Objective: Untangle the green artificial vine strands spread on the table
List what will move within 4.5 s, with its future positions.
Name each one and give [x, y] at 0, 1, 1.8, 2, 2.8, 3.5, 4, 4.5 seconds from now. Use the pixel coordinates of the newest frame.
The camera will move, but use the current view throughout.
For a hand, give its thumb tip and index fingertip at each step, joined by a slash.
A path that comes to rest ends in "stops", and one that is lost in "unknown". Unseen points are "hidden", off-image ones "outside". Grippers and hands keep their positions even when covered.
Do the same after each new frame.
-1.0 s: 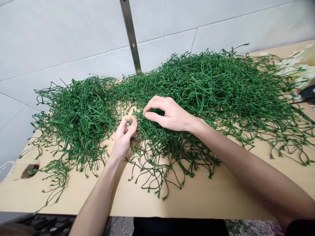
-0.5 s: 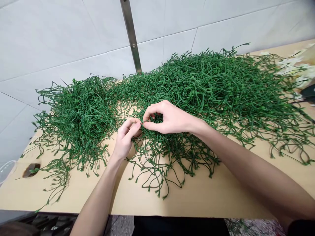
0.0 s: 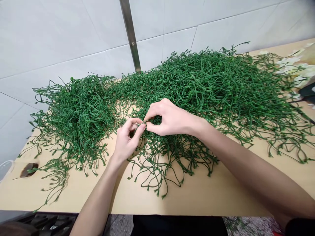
green artificial vine strand: [141, 136] [141, 139] [136, 138] stops
left hand: [144, 125]/[143, 126] [148, 127]/[146, 136] [139, 119]/[138, 134] [140, 121]/[139, 132] [139, 119]/[139, 134] [139, 119]/[140, 135] [136, 118]/[139, 136] [139, 121]/[136, 137]
right hand: [148, 125]/[149, 128] [148, 126]/[149, 132] [140, 127]/[145, 127] [141, 125]/[143, 125] [138, 127]/[140, 131] [139, 124]/[141, 126] [137, 124]/[140, 127] [141, 122]/[140, 129]

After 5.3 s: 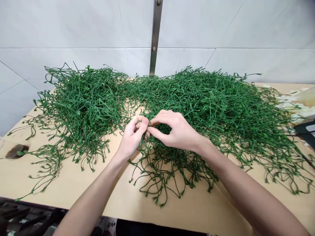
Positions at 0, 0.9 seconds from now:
green artificial vine strand: [145, 138] [152, 140]
left hand: [150, 118]/[147, 127] [153, 129]/[155, 132]
right hand: [150, 129]/[150, 131] [160, 132]/[168, 134]

